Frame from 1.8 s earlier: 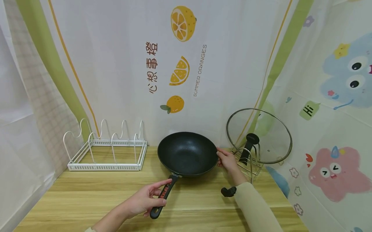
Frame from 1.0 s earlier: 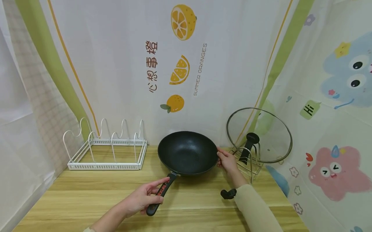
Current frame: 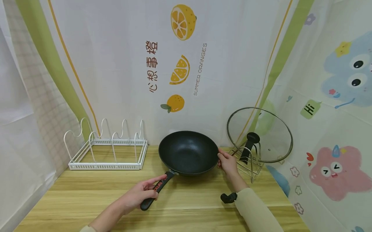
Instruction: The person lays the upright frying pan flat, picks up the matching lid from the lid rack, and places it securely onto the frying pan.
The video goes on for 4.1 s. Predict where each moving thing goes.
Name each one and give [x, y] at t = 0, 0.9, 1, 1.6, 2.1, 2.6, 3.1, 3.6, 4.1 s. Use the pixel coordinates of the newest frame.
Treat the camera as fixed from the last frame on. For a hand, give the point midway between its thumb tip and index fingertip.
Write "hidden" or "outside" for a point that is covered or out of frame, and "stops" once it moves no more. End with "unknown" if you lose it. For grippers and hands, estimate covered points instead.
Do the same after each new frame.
left hand: [159, 186] [155, 182] [155, 182] [152, 180] [150, 178] [148, 177] [146, 175] [145, 174] [144, 173]
right hand: [215, 152] [216, 154] [216, 154] [216, 155] [217, 156] [216, 157] [216, 159] stops

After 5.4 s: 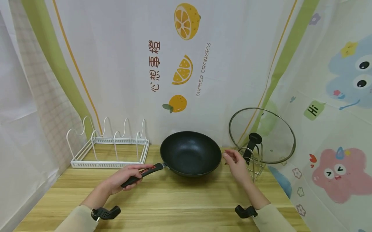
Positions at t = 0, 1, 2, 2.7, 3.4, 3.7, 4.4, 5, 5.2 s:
glass lid with black handle: [262, 135] [262, 135] [262, 136] [262, 136] [263, 135] [264, 134] [267, 129] [273, 123] [276, 121]
right hand: [222, 153] [255, 144] [246, 144] [242, 143] [243, 142] [244, 141] [247, 136] [252, 131] [253, 130]

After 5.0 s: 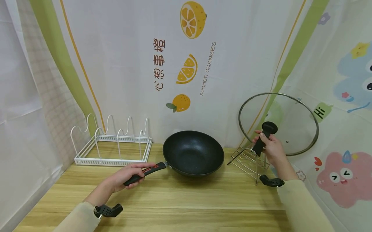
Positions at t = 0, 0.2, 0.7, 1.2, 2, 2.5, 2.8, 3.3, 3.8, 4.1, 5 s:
glass lid with black handle: [278, 124] [281, 122] [286, 118] [277, 118] [261, 128] [253, 130] [249, 131] [243, 133] [232, 135] [225, 137] [208, 145]
right hand: [256, 132] [258, 131] [262, 126] [255, 126] [246, 127] [241, 128] [238, 129] [233, 130] [225, 132] [218, 133] [204, 138]

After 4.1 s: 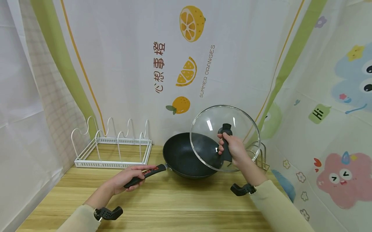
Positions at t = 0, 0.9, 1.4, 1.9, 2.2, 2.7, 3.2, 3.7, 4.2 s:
glass lid with black handle: [225, 139] [208, 146] [200, 149] [197, 150] [195, 151] [194, 152] [193, 153] [193, 154] hidden
right hand: [218, 135] [203, 139] [196, 140] [192, 140] [190, 140] stops

